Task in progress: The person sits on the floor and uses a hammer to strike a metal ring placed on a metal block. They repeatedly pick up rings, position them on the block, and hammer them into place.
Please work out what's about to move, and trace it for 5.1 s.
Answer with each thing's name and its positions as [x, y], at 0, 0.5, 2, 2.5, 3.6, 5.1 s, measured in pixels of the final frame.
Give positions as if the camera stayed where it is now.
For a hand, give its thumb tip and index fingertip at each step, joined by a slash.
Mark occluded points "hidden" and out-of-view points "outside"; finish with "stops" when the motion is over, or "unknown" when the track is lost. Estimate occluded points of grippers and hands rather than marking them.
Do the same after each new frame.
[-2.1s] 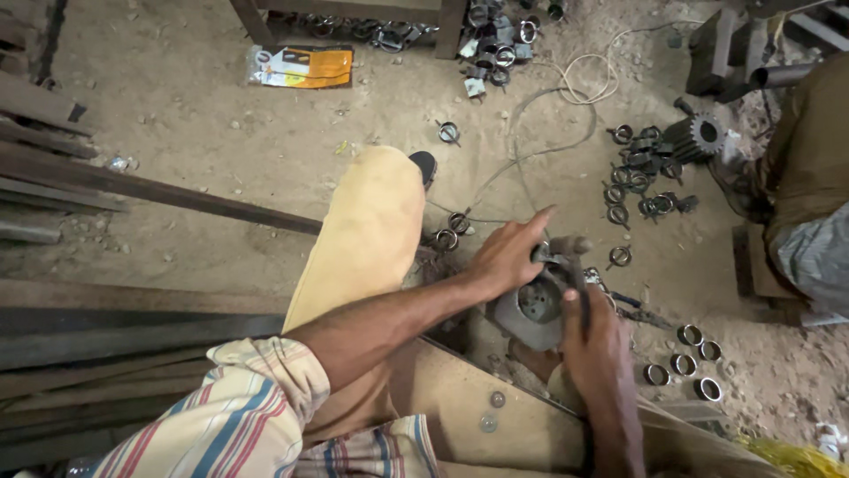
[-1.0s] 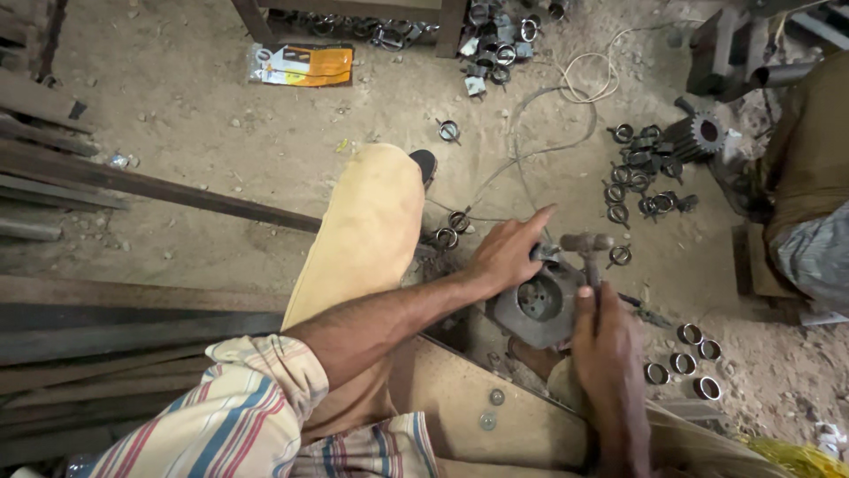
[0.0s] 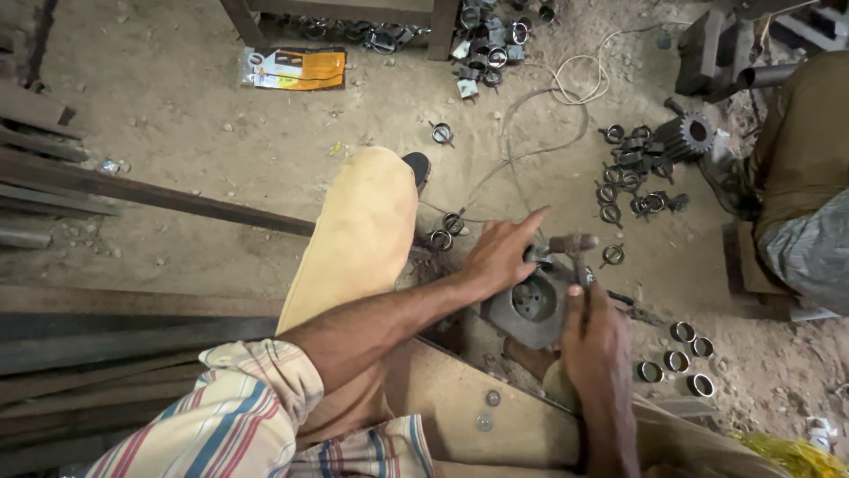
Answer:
ball-peen hammer: [578, 264] [586, 261] [602, 262] [595, 260] [576, 264] [595, 262]
right hand: [575, 289]/[589, 283] [579, 292]/[592, 288] [589, 292]/[594, 288] [586, 289]/[599, 268] [572, 286]/[573, 283] [586, 292]/[586, 287]

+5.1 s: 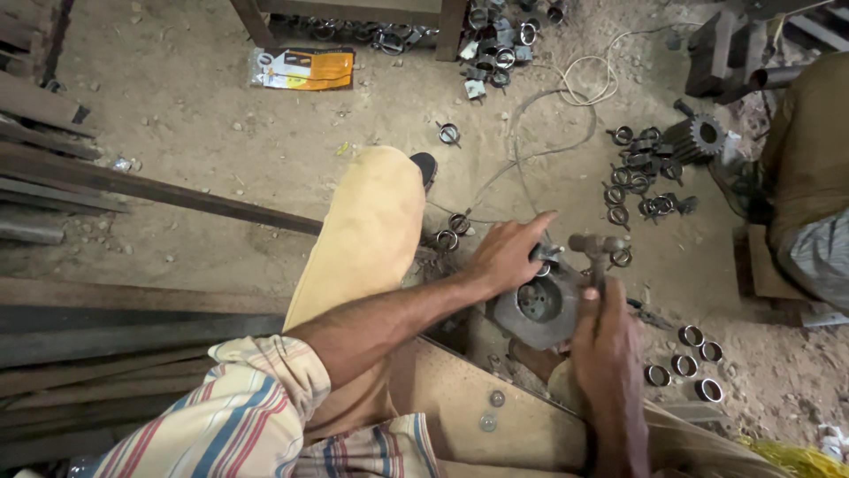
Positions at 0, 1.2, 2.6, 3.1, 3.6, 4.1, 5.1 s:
ball-peen hammer: [598, 264] [579, 265] [627, 272] [656, 273] [609, 262] [606, 264] [588, 264]
metal ring with pin: [543, 252] [540, 253] [563, 253] [580, 263] [566, 271] [567, 293] [546, 246]
left hand: [537, 258]/[555, 208] [535, 263]/[548, 209] [561, 252]/[565, 239] [572, 264]/[577, 247] [565, 293]/[586, 277] [568, 313]/[586, 291] [556, 262]/[559, 239]
right hand: [589, 293]/[590, 288] [576, 286]/[582, 277] [590, 284]/[602, 287] [599, 288]/[624, 271] [595, 289]/[605, 278] [596, 289]/[606, 281] [582, 283]/[585, 285]

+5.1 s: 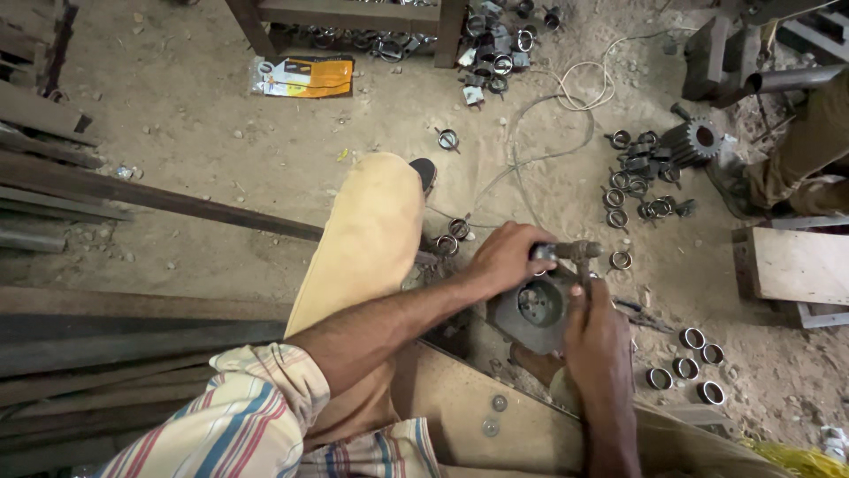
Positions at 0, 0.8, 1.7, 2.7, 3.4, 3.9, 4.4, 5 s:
ball-peen hammer: [584, 270] [595, 265] [590, 266] [587, 275] [604, 269] [587, 267] [581, 269] [602, 270]

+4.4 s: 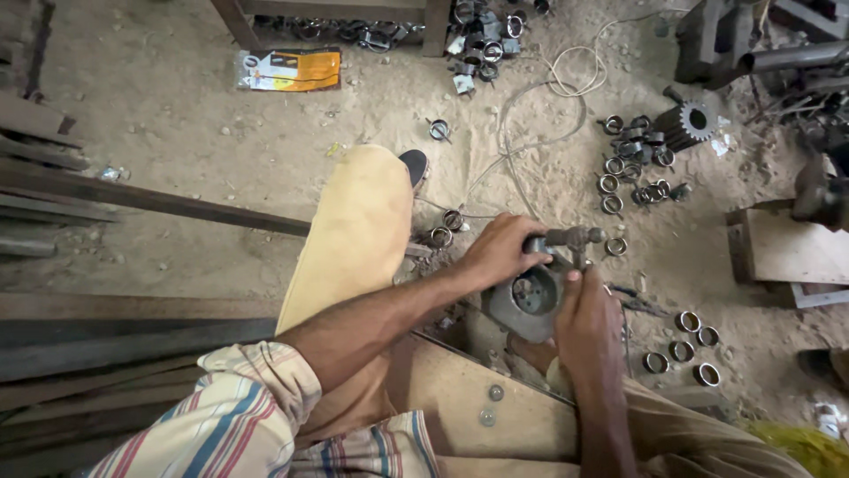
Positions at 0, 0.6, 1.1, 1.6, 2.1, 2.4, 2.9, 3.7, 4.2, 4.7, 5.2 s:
ball-peen hammer: [578, 256] [600, 257] [595, 257] [608, 257] [603, 252] [590, 257] [601, 256] [594, 256] [606, 254] [609, 254] [596, 252]
right hand: [571, 275]/[580, 279] [589, 276]/[588, 278] [585, 280]/[595, 275] [597, 278]/[599, 276] [592, 275]/[595, 272] [584, 279]/[587, 281] [591, 279]/[594, 279] [586, 275]/[590, 285] [595, 275]/[593, 279] [597, 274]/[596, 277] [589, 275]/[590, 275]

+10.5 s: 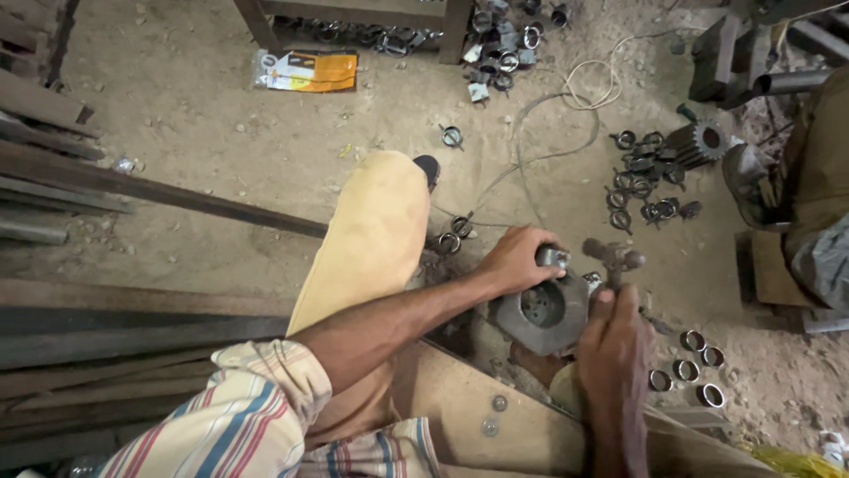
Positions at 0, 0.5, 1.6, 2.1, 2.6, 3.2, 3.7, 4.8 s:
ball-peen hammer: [614, 272] [602, 271] [592, 272] [603, 272] [602, 272] [610, 273] [604, 271] [593, 274]

